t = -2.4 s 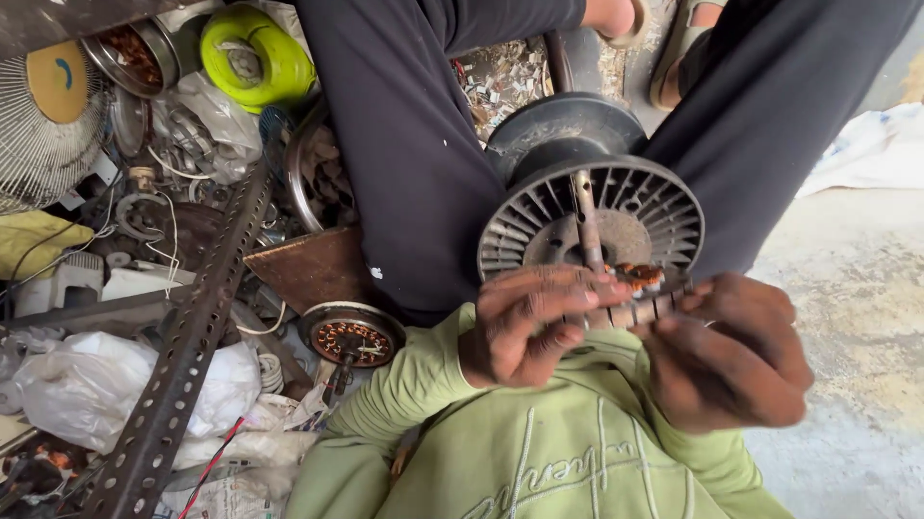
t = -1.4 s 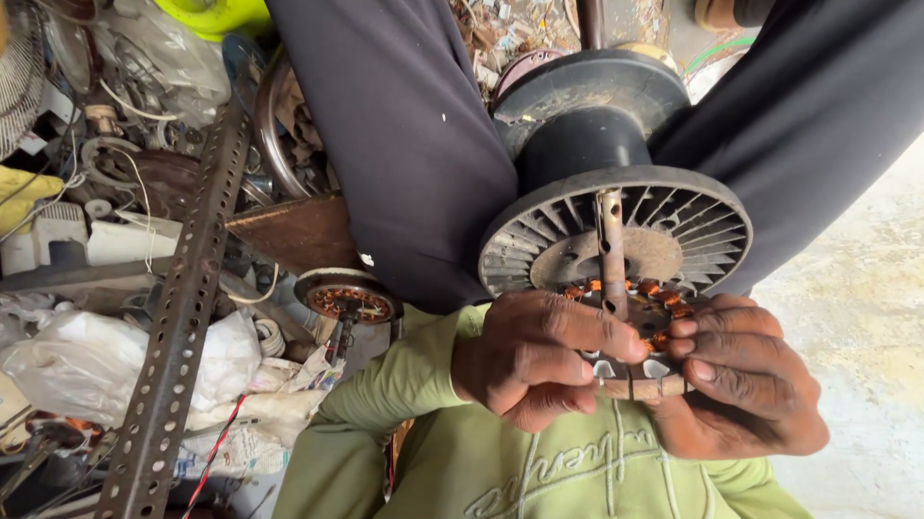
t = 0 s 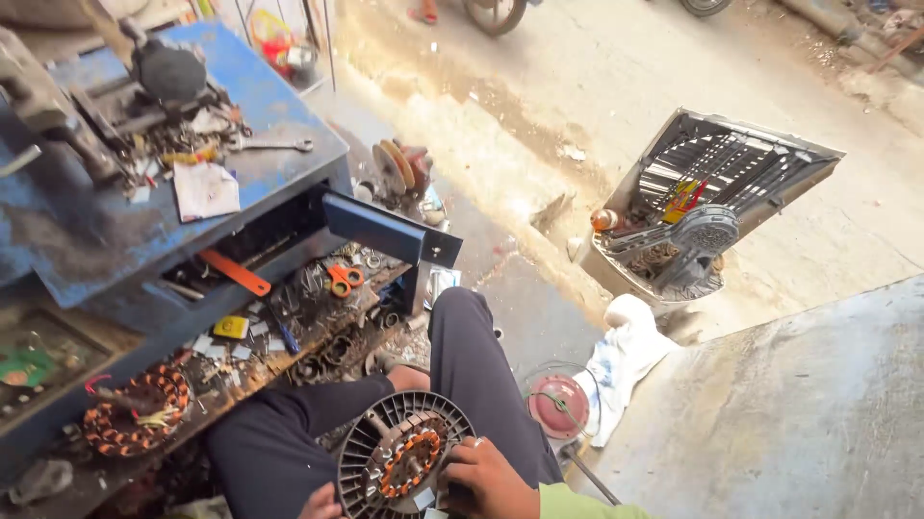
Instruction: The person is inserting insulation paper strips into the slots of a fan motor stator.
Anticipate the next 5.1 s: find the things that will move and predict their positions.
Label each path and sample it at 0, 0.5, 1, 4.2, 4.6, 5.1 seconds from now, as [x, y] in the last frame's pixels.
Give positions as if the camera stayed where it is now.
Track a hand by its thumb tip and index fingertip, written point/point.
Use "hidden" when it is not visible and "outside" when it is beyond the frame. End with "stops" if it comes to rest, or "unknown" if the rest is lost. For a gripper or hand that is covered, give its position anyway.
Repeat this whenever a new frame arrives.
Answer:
left hand: [323, 487]/[324, 468] [384, 326]/[385, 309] [324, 373]/[327, 349] [391, 493]/[396, 476] [381, 512]/[381, 489] outside/[381, 503]
right hand: [447, 510]/[446, 490] [419, 479]/[415, 472] [412, 464]/[408, 467] [426, 493]/[426, 492] [422, 515]/[432, 516] outside/[419, 517]

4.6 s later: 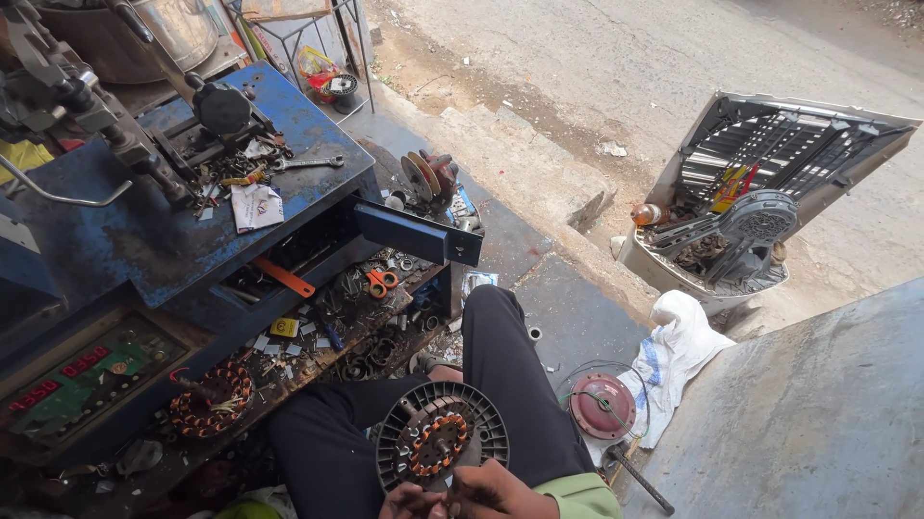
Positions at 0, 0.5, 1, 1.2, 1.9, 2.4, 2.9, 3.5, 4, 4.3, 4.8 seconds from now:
fan motor stator with copper coils and shaft: [437, 443] [437, 443] [436, 443] [444, 435] [453, 438] [447, 435] [450, 436] [468, 440] [465, 440] [471, 446] [473, 453]
white insulation paper strip: hidden [451, 513] [461, 431] [452, 436] [475, 442] [488, 449] [492, 461] [499, 458] [490, 442] [499, 452] [509, 467]
left hand: [424, 506]/[424, 485] [441, 513]/[420, 494] [415, 442]/[414, 417] [416, 445]/[418, 420] [429, 445]/[429, 421] [438, 449]/[434, 425] [444, 451]/[440, 433] [457, 458]/[440, 445] [460, 472]/[451, 457] [474, 479]/[457, 469] [476, 486]/[452, 473]
right hand: [456, 504]/[467, 506] outside/[452, 504] [459, 437]/[467, 420] [446, 445]/[457, 439] [475, 444]/[481, 428] [486, 467]/[498, 449] [492, 457]/[501, 444] [494, 453]/[509, 434] [492, 457]/[512, 444] [498, 459]/[527, 436] [501, 470]/[534, 448]

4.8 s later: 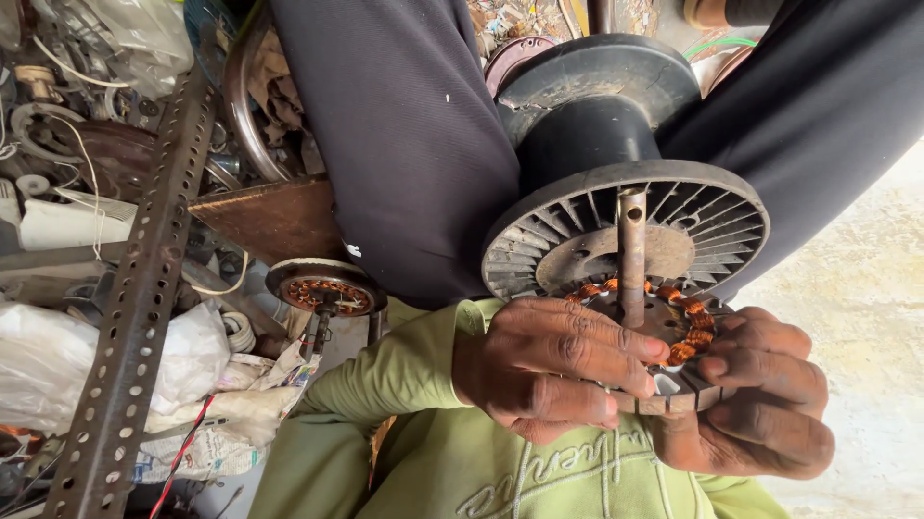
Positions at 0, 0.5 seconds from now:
fan motor stator with copper coils and shaft: [637, 343] [645, 363]
left hand: [614, 410]/[607, 409] [624, 419]/[623, 374]
right hand: [651, 380]/[731, 403] [661, 409]/[768, 413]

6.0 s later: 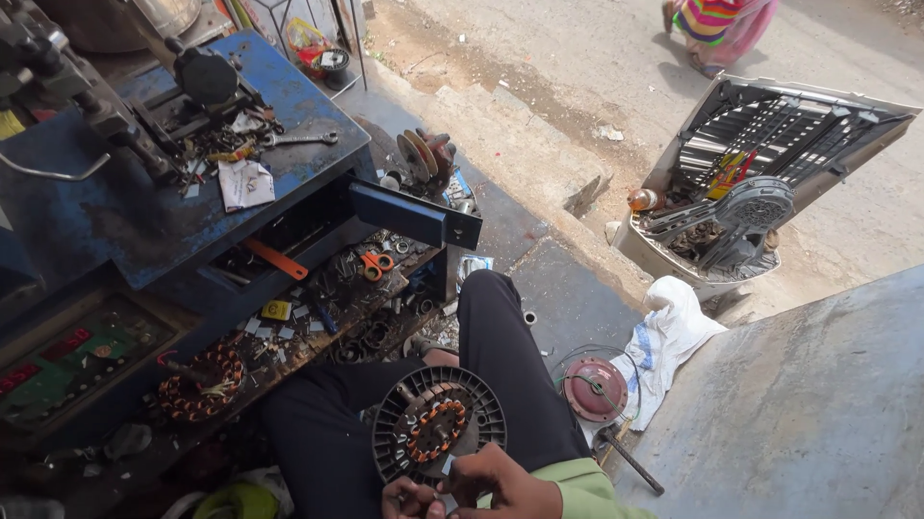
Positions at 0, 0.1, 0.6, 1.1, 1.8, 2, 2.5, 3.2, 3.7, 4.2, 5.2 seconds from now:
fan motor stator with copper coils and shaft: [433, 425] [433, 425] [433, 425] [446, 398] [456, 401] [453, 399] [446, 398] [438, 396] [449, 404] [458, 408] [466, 413]
white insulation paper strip: [449, 503] [452, 503] [460, 462] [472, 393] [485, 408] [477, 406] [480, 404] [480, 407] [476, 410] [493, 415] [501, 423]
left hand: [436, 502]/[417, 488] [440, 502]/[421, 485] [454, 469]/[445, 448] [422, 418]/[421, 384] [456, 420]/[438, 396] [462, 418]/[437, 397] [469, 415]/[435, 398] [440, 428]/[428, 398] [447, 433]/[421, 405] [450, 453]/[425, 415] [455, 444]/[431, 433]
right hand: [455, 507]/[453, 492] [457, 512]/[452, 492] [465, 473]/[467, 451] [467, 393]/[479, 390] [490, 400]/[487, 393] [483, 400]/[478, 391] [482, 396]/[489, 385] [472, 411]/[482, 407] [470, 410]/[486, 384] [493, 418]/[512, 400] [498, 434]/[519, 406]

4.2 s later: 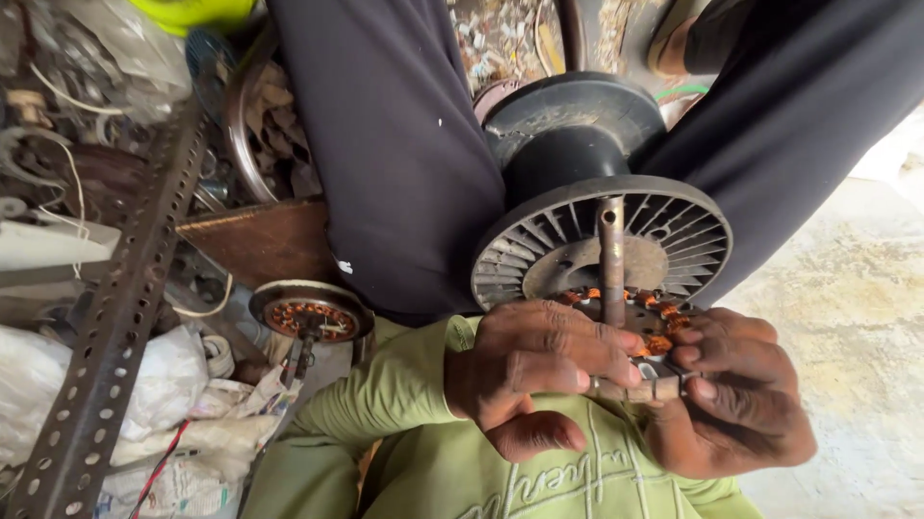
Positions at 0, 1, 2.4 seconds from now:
left hand: [581, 445]/[582, 367] [587, 417]/[558, 368] [564, 384]/[560, 336]
right hand: [645, 377]/[700, 386] [624, 381]/[699, 395] [629, 356]/[653, 353]

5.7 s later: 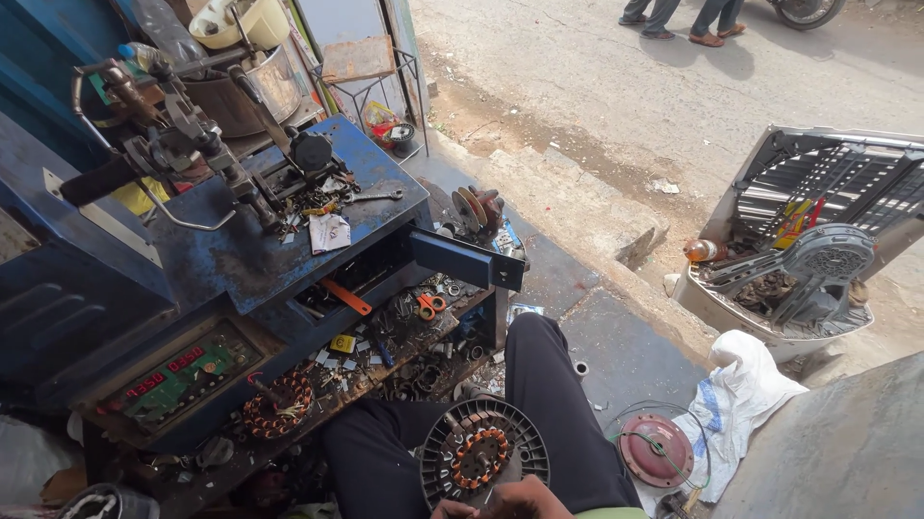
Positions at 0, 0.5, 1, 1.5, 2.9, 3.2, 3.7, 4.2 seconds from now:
fan motor stator with copper coils and shaft: [479, 457] [479, 457] [463, 460] [467, 453] [509, 462] [509, 460] [511, 463] [481, 454]
white insulation paper strip: hidden outside [497, 446] hidden hidden hidden hidden hidden
right hand: [488, 517]/[494, 518] outside [498, 459]/[503, 444] [491, 457]/[498, 448] [543, 497]/[560, 491] [548, 504]/[570, 492] [564, 493]/[577, 487] [542, 480]/[558, 469]

